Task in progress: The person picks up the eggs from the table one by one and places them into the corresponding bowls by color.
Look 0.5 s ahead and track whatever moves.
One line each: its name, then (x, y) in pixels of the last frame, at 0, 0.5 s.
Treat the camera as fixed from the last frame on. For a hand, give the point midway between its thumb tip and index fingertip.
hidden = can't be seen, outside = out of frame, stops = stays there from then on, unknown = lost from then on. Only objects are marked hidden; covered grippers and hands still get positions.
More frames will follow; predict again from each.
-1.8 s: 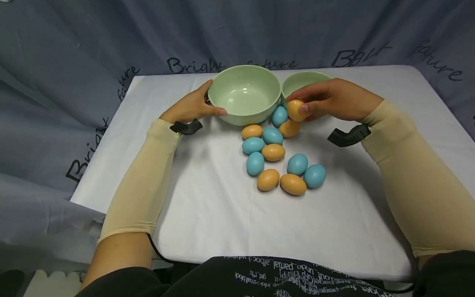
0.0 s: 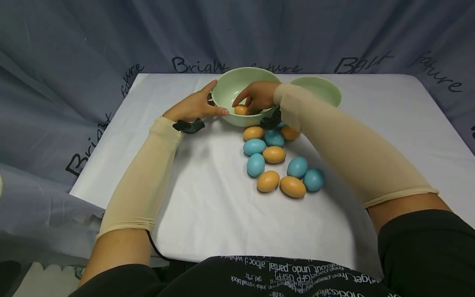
right hand: (246, 111) (254, 102)

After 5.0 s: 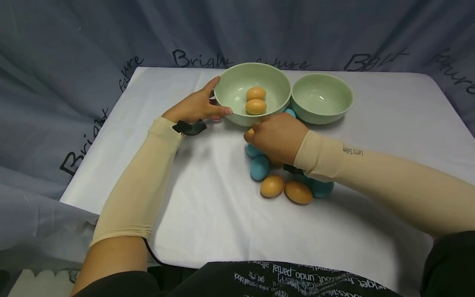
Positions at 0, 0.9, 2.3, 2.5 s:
orange egg: (253, 133) hidden (271, 91) (267, 83)
right hand: (267, 144) (273, 146) (276, 92) (271, 85)

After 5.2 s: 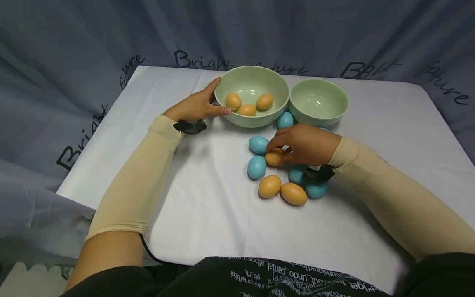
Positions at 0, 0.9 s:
orange egg: (275, 158) (278, 93)
right hand: (279, 160) (284, 94)

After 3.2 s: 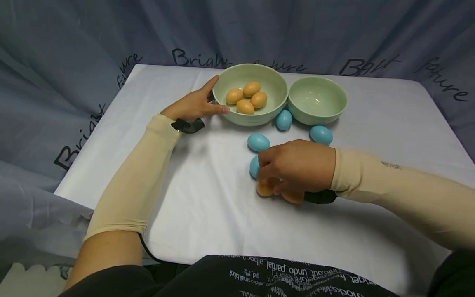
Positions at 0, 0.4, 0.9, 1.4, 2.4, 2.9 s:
orange egg: (266, 186) (265, 186) (262, 186) (267, 201) (262, 124) (259, 86)
right hand: (277, 189) (274, 192) (271, 190) (269, 199) (267, 129) (263, 87)

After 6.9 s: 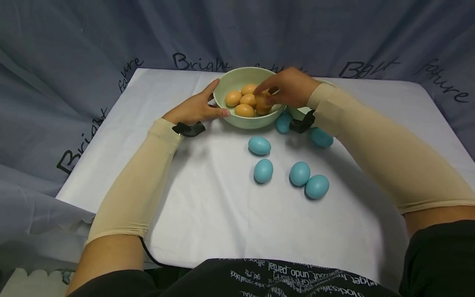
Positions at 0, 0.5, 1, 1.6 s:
orange egg: (264, 99) (256, 108) (256, 112) (250, 114)
right hand: (267, 98) (259, 106) (263, 107) unknown

